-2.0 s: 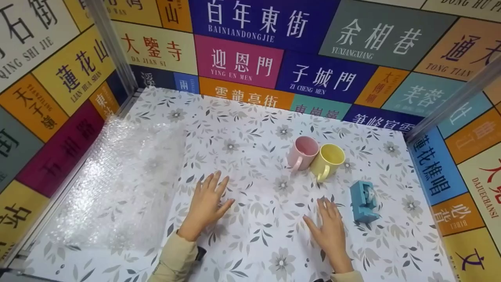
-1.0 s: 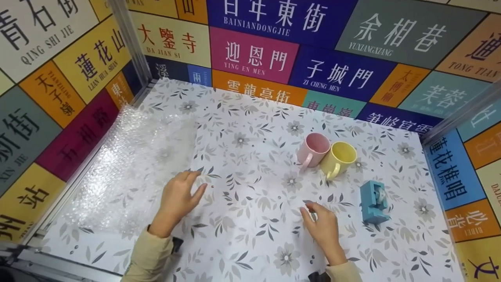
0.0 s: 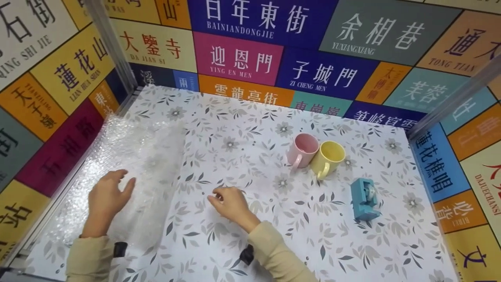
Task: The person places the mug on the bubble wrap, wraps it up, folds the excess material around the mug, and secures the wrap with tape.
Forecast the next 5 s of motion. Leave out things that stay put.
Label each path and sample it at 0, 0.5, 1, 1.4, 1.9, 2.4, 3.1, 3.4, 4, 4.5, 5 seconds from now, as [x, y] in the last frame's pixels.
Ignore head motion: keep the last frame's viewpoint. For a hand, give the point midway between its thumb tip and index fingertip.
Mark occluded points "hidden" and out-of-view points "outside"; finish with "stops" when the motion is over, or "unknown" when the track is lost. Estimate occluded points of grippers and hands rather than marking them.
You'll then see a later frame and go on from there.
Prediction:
clear bubble wrap sheet: [124, 182] [124, 182] [124, 182] [126, 182] [128, 182] [131, 178] [143, 168] [161, 160] [200, 158] [224, 159] [241, 163]
left hand: [136, 172] [110, 172] [100, 179] [94, 180] [86, 185] [81, 180] [96, 165] [115, 161] [156, 157] [181, 158] [198, 162]
right hand: [216, 191] [189, 196] [184, 204] [176, 203] [178, 201] [177, 198] [193, 190] [212, 185] [246, 186] [270, 189] [287, 192]

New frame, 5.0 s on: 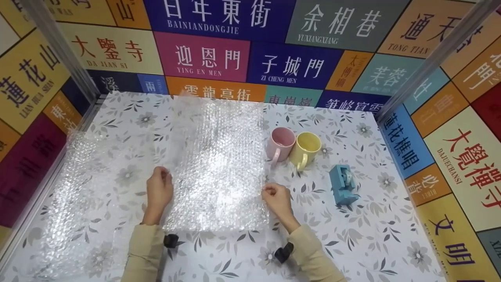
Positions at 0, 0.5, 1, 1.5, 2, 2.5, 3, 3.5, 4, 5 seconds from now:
pink mug: [280, 144] [280, 144] [280, 144] [280, 144] [280, 144] [280, 144] [280, 143] [279, 142] [281, 140] [251, 157]
clear bubble wrap sheet: [219, 164] [222, 175] [225, 183] [225, 183] [229, 181] stops
left hand: [174, 169] [183, 174] [187, 183] [187, 186] [187, 186] [187, 186] [187, 186] [187, 185] [187, 185] [194, 185]
right hand: [268, 187] [273, 193] [274, 204] [274, 200] [282, 164] [278, 152] [280, 152] [284, 152] [288, 153] [269, 168]

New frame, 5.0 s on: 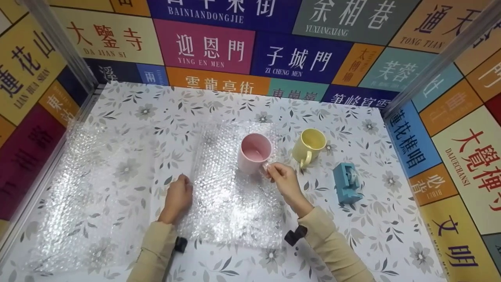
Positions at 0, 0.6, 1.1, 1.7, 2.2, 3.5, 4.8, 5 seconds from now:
pink mug: [254, 154] [239, 166] stops
clear bubble wrap sheet: [236, 183] [236, 183] [236, 183] [236, 183] [236, 183] [239, 184] [246, 173] [246, 173]
left hand: [195, 181] [196, 180] [196, 181] [194, 189] [188, 210] [210, 184] [249, 154] [249, 156]
right hand: [272, 166] [258, 176] [256, 181] [264, 176] [279, 174] [293, 176] [303, 177] [303, 174]

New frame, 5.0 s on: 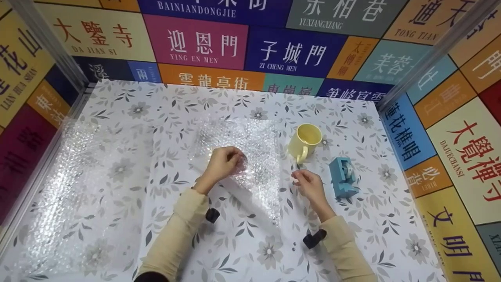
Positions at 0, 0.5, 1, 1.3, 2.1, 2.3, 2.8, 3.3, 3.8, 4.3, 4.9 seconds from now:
left hand: [245, 152] [247, 161] [240, 171] [239, 170] [238, 171] [238, 172] [238, 172] [239, 172] [237, 171] stops
right hand: [299, 170] [301, 170] [295, 159] [288, 145] [281, 125] [281, 125] [280, 124] [275, 127] [273, 124] [271, 126] [266, 132]

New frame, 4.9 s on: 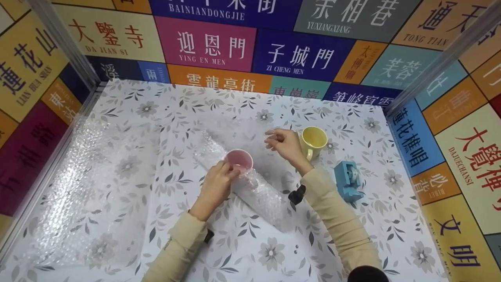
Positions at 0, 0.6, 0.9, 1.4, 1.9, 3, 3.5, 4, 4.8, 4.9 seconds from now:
left hand: [238, 170] [237, 167] [236, 168] [231, 176] [230, 180] [233, 180] [234, 179] [233, 179] [218, 183] [208, 175]
right hand: [271, 134] [261, 146] [258, 151] [249, 162] [245, 163] [251, 157] stops

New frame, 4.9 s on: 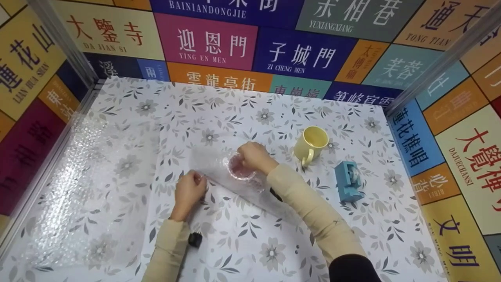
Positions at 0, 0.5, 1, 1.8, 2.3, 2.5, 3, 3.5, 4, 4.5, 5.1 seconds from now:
left hand: [209, 175] [193, 153] [198, 157] [194, 156] [192, 157] [196, 152] [201, 154] [205, 150] [214, 149] [222, 150] [231, 161]

